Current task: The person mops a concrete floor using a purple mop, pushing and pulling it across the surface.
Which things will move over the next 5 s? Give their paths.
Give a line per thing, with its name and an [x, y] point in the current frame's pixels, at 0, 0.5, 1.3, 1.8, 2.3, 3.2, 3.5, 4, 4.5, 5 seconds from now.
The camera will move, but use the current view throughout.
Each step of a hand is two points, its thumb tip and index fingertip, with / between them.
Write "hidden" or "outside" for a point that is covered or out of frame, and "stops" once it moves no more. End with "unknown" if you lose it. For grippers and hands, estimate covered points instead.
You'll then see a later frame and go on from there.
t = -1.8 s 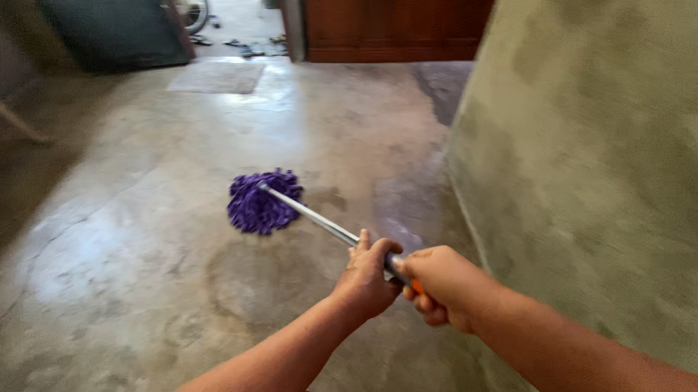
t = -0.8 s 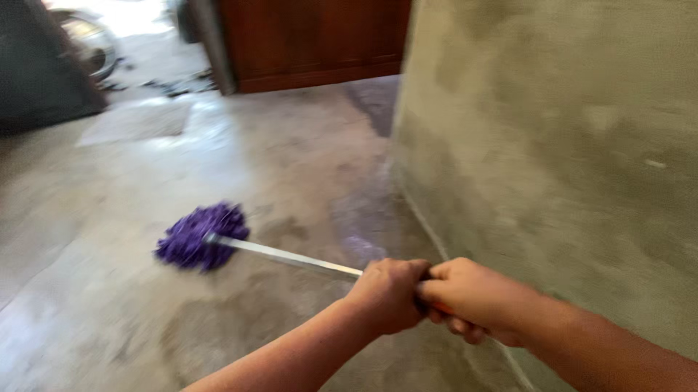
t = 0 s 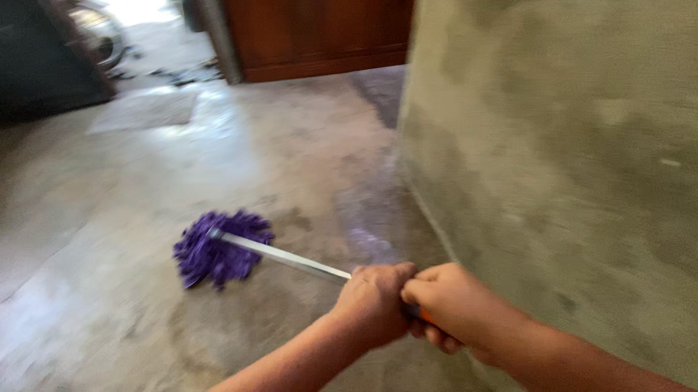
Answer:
purple mop with metal handle: [222, 240] [83, 215] [339, 331] [432, 348] [305, 204] [440, 323] outside [457, 327] [367, 209] [430, 323]
left hand: [420, 317]/[410, 290] [223, 274]/[221, 253] outside outside [385, 379]/[389, 301] outside unknown
right hand: [406, 294]/[412, 318] [207, 264]/[214, 271] outside outside [417, 318]/[412, 330] outside unknown

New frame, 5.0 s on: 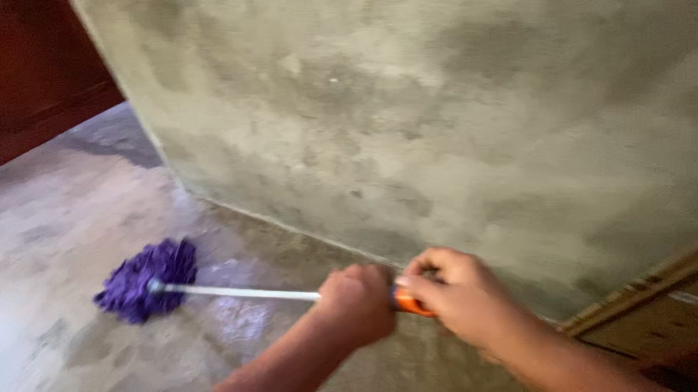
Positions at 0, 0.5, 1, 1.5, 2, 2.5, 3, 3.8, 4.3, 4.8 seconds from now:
purple mop with metal handle: [157, 286] [249, 329] [101, 301] [17, 313] [190, 276] [166, 321] outside outside outside outside
left hand: [386, 302]/[378, 289] [611, 320]/[558, 303] [351, 251]/[338, 245] [275, 261]/[261, 252] [440, 192]/[421, 176] [377, 189]/[363, 193] [133, 337]/[118, 339] [263, 237]/[250, 233] [305, 204]/[293, 205] outside
right hand: [399, 281]/[410, 290] [600, 235]/[601, 259] [357, 234]/[357, 231] [300, 231]/[288, 229] [476, 119]/[469, 124] [404, 121]/[401, 131] [158, 286]/[159, 292] [288, 158]/[287, 159] [323, 120]/[317, 122] [91, 332]/[104, 336]

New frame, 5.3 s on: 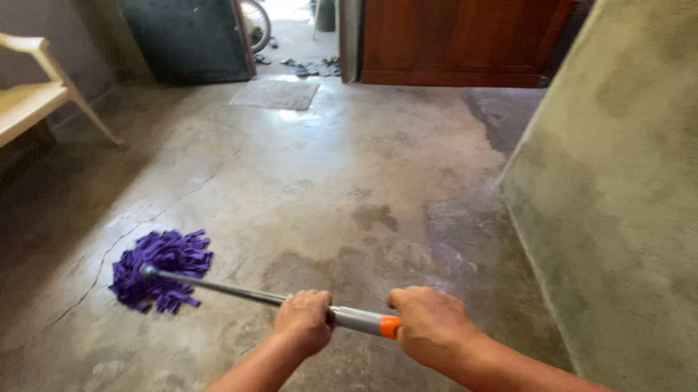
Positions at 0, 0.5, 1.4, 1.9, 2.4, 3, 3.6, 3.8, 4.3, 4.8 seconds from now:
purple mop with metal handle: [154, 271] outside [53, 362] outside outside outside outside outside [316, 323] [315, 245]
left hand: [330, 317]/[325, 309] outside [316, 382]/[304, 365] [274, 369]/[262, 358] outside [335, 382]/[328, 374] [184, 371]/[181, 359] [231, 359]/[237, 343] outside [441, 385]/[452, 366]
right hand: [404, 321]/[395, 310] outside [400, 385]/[387, 361] [356, 377]/[345, 351] outside [464, 375]/[440, 349] [186, 386]/[208, 390] [261, 380]/[283, 382] outside outside

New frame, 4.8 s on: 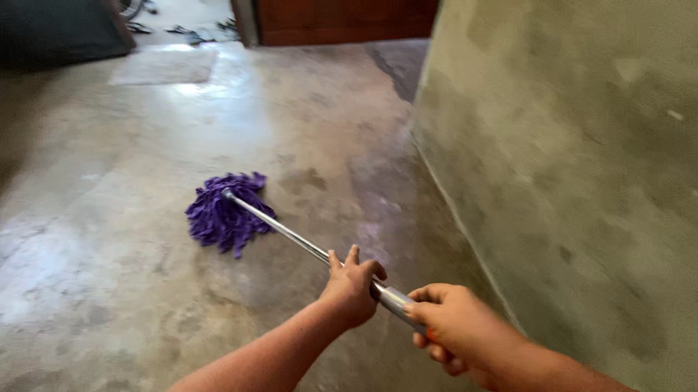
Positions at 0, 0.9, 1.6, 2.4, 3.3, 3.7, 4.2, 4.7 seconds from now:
purple mop with metal handle: [230, 200] [152, 152] [401, 321] [265, 141] [380, 289] [387, 293] [293, 171] [304, 172]
left hand: [374, 293]/[381, 276] [310, 255]/[313, 200] outside [342, 259]/[356, 225] outside outside [394, 294]/[391, 286] [416, 306]/[418, 298]
right hand: [408, 309]/[406, 306] [326, 206]/[331, 213] outside [367, 243]/[365, 251] outside outside [400, 304]/[396, 307] [420, 299]/[421, 304]

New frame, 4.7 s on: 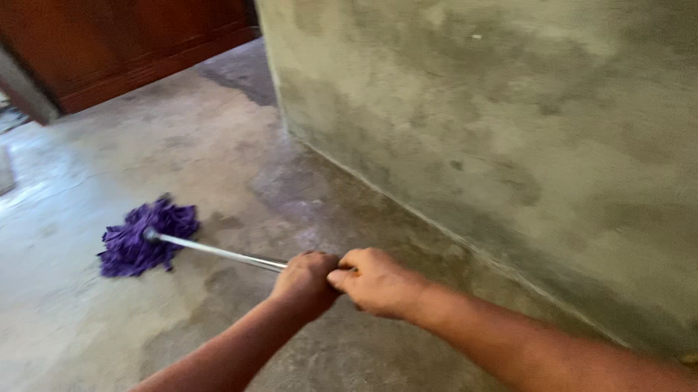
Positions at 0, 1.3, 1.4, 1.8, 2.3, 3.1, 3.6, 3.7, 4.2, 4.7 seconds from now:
purple mop with metal handle: [152, 235] [120, 258] [107, 253] [132, 257] [376, 224] [269, 137] [212, 123] [224, 125] [380, 145] [338, 122]
left hand: [340, 279]/[338, 272] [339, 296]/[329, 292] [313, 292]/[312, 289] [350, 258]/[349, 253] [676, 264]/[659, 249] [398, 206]/[397, 201] [315, 189]/[310, 169] [342, 186]/[338, 166] [569, 242]/[550, 226] [451, 203]/[444, 188]
right hand: [329, 275]/[336, 276] [335, 278]/[341, 303] [307, 275]/[317, 300] [347, 254]/[366, 270] outside [402, 198]/[412, 216] [321, 173]/[334, 183] [349, 169]/[357, 178] [618, 228]/[627, 247] [467, 194]/[471, 203]

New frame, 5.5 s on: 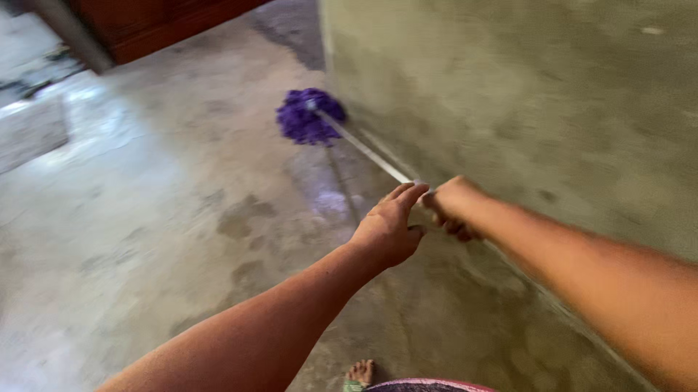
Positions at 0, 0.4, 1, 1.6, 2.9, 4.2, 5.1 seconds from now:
purple mop with metal handle: [312, 110] [452, 195] [613, 317] [375, 194] [451, 336] outside [266, 258]
left hand: [422, 234]/[423, 191] outside/[693, 337] outside [501, 310]/[503, 297] outside outside [423, 373]/[422, 360]
right hand: [424, 200]/[437, 215] outside outside [512, 324]/[527, 341] outside outside outside

